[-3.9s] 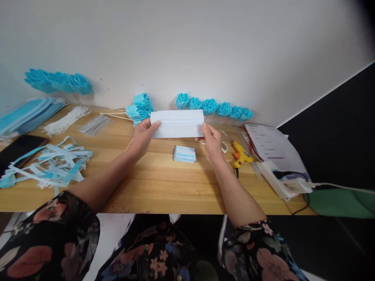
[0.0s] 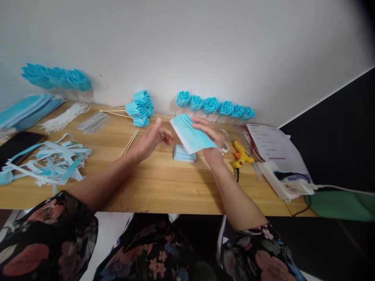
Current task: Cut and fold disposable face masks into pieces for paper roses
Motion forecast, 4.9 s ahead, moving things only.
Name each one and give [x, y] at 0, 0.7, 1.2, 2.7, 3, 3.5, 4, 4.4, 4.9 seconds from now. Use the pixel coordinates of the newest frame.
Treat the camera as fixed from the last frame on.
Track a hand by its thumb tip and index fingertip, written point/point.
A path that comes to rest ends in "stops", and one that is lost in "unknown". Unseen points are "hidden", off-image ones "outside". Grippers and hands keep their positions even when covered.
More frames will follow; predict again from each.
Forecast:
blue and white disposable face mask: [191, 134] [176, 139] [175, 139] [175, 135] [174, 135] [175, 136] stops
left hand: [160, 117]/[172, 136] [176, 138]/[179, 132] [179, 142]/[178, 134] [176, 138]/[175, 130] [176, 138]/[175, 130] [177, 139]/[176, 132] [178, 140]/[178, 135] [175, 137]/[176, 135] [176, 137]/[177, 136]
right hand: [194, 131]/[190, 127] [184, 133]/[180, 127] [185, 132]/[181, 128] [183, 133]/[182, 125] [183, 133]/[181, 125] [184, 133]/[181, 126] [178, 139]/[178, 128] [182, 135]/[182, 126] [181, 137]/[179, 129]

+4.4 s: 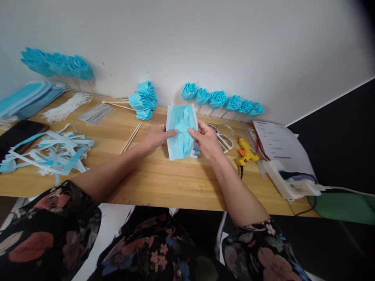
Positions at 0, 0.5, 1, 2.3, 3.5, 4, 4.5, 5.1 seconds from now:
blue and white disposable face mask: [181, 131] [180, 133] [181, 134] [180, 137] [192, 123] [183, 135] [184, 126] [174, 121]
left hand: [180, 131]/[180, 129] [181, 132]/[181, 131] [181, 131]/[181, 135] [182, 133]/[183, 134] [166, 106]/[183, 124] [178, 136]/[182, 127] [168, 118]/[180, 123] [178, 127]/[176, 141]
right hand: [187, 129]/[187, 121] [186, 131]/[184, 123] [184, 133]/[183, 124] [187, 129]/[183, 126] [195, 131]/[192, 126] [215, 114]/[209, 105] [210, 116]/[207, 122] [201, 120]/[199, 130]

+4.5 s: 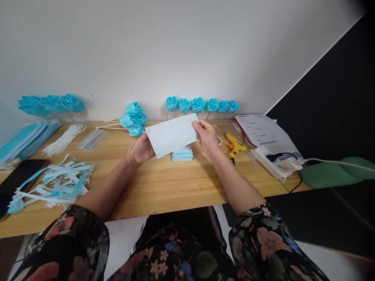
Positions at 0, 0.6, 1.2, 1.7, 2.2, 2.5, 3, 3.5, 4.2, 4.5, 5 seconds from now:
blue and white disposable face mask: [173, 135] [163, 133] [148, 129] [142, 123] [135, 119] [141, 122] [143, 123] stops
white-handled scissors: [218, 140] [218, 140] [204, 137] [205, 133] [176, 141] [176, 138] stops
left hand: [157, 131]/[169, 133] [167, 137]/[168, 150] [158, 129]/[155, 138] [152, 125]/[151, 140] [148, 121]/[149, 136] [156, 127]/[154, 141] stops
right hand: [192, 122]/[192, 127] [186, 127]/[187, 135] [205, 135]/[205, 132] [199, 137]/[201, 125] [176, 139]/[171, 141] [175, 136]/[170, 136] stops

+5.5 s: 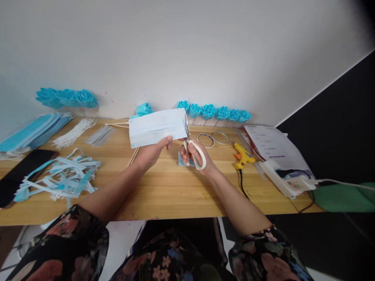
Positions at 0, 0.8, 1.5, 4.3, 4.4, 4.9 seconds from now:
blue and white disposable face mask: [156, 127] [159, 128] [160, 129] [164, 132] stops
right hand: [188, 143]/[181, 144] [186, 143]/[185, 148] [189, 141]/[186, 149] [193, 139]/[189, 146] stops

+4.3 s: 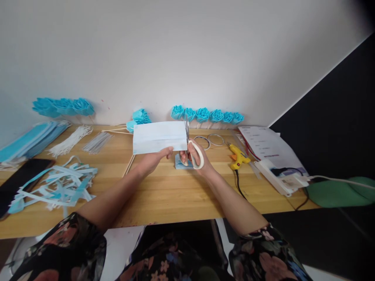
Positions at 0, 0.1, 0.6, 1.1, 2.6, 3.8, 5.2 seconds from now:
blue and white disposable face mask: [160, 137] [161, 137] [162, 138] [162, 138] [158, 128] [150, 130] [159, 126]
left hand: [173, 147]/[166, 157] [173, 148]/[166, 157] [174, 148]/[167, 157] [173, 148]/[166, 157] [169, 142]/[166, 139] [161, 133]/[161, 125] [167, 141]/[162, 130]
right hand: [188, 142]/[185, 149] [188, 142]/[185, 149] [187, 141]/[185, 150] [186, 142]/[186, 148] [186, 140]/[181, 139] [182, 145]/[175, 144] [194, 137]/[185, 137]

